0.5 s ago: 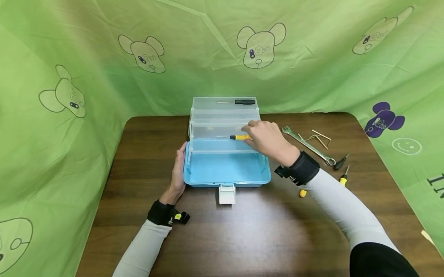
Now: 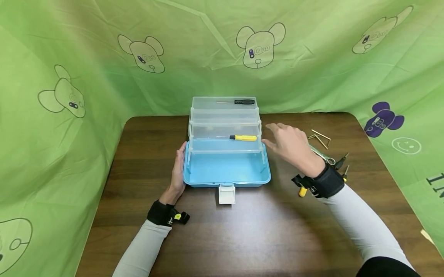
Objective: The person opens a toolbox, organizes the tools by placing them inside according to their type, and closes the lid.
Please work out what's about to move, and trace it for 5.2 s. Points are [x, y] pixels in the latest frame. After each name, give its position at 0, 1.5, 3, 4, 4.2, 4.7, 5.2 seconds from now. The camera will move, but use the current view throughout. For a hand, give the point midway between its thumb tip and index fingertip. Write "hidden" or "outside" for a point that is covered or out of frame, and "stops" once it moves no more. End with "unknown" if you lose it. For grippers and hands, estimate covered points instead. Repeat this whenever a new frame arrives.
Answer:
yellow-handled flathead screwdriver: [303, 191] [307, 180] [304, 178] [306, 170] [306, 168] [303, 157] [297, 149]
right hand: [271, 133] [317, 183] [313, 186] [315, 178] [314, 172] [312, 161] [307, 154]

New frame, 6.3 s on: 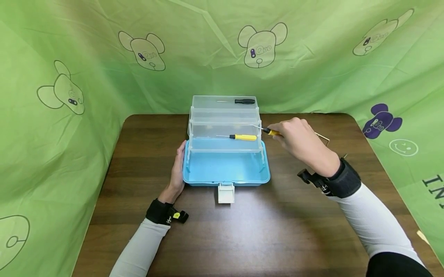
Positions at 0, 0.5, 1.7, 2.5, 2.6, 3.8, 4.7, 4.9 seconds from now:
yellow-handled screwdriver with thin shaft: [237, 137] [237, 137] [237, 137] [236, 133] [236, 131] [237, 125] stops
yellow-handled flathead screwdriver: [271, 132] [252, 132] [237, 140] stops
right hand: [276, 133] [261, 136] [245, 141] [242, 142] [244, 142] [255, 133] [301, 146] [311, 151]

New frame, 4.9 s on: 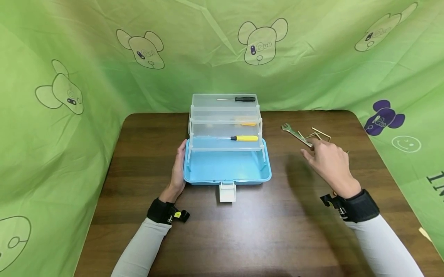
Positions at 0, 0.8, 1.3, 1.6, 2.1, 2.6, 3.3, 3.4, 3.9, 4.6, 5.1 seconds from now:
yellow-handled screwdriver with black collar: [343, 179] [343, 179] [342, 178] [342, 179] [342, 179] [341, 179] [344, 184] [345, 184] [339, 176] [322, 160] [295, 151]
right hand: [313, 149] [348, 169] [349, 183] [347, 184] [348, 183] [350, 186] [355, 191] [355, 190] [347, 183] [330, 164] [305, 156]

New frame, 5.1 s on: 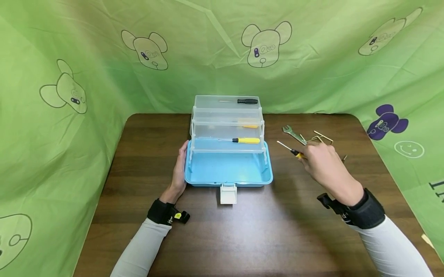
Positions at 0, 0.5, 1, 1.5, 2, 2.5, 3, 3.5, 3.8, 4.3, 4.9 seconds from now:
yellow-handled screwdriver with black collar: [297, 154] [275, 144] [255, 135] [244, 137] [241, 142] stops
right hand: [307, 159] [282, 145] [262, 135] [254, 138] [251, 143] [245, 144] [245, 143] [244, 143] [251, 139] [275, 132] [297, 132]

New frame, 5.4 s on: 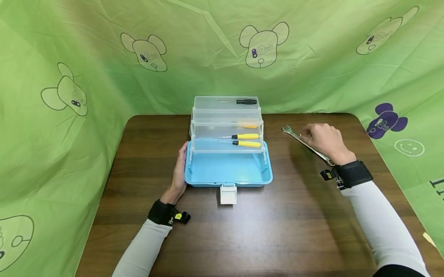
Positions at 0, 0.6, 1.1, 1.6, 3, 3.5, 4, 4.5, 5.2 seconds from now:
silver combination wrench: [308, 145] [308, 145] [304, 143] [305, 143] [308, 144] [306, 142] [282, 145] [248, 154] [227, 163]
right hand: [308, 135] [311, 143] [312, 145] [315, 147] [317, 148] [312, 144] [291, 147] [261, 154] [237, 165]

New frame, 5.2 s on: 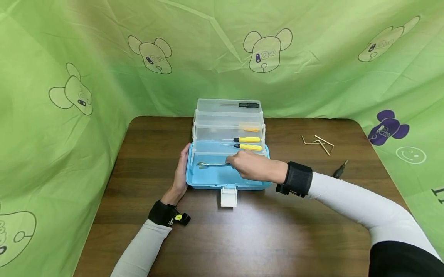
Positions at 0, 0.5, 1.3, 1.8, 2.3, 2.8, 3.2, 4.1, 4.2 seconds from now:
silver combination wrench: [230, 165] [226, 170] [226, 172] [226, 173] [227, 174] stops
right hand: [239, 167] [230, 169] [231, 171] [231, 174] [232, 174] [232, 174] [234, 174] [261, 161] [268, 156]

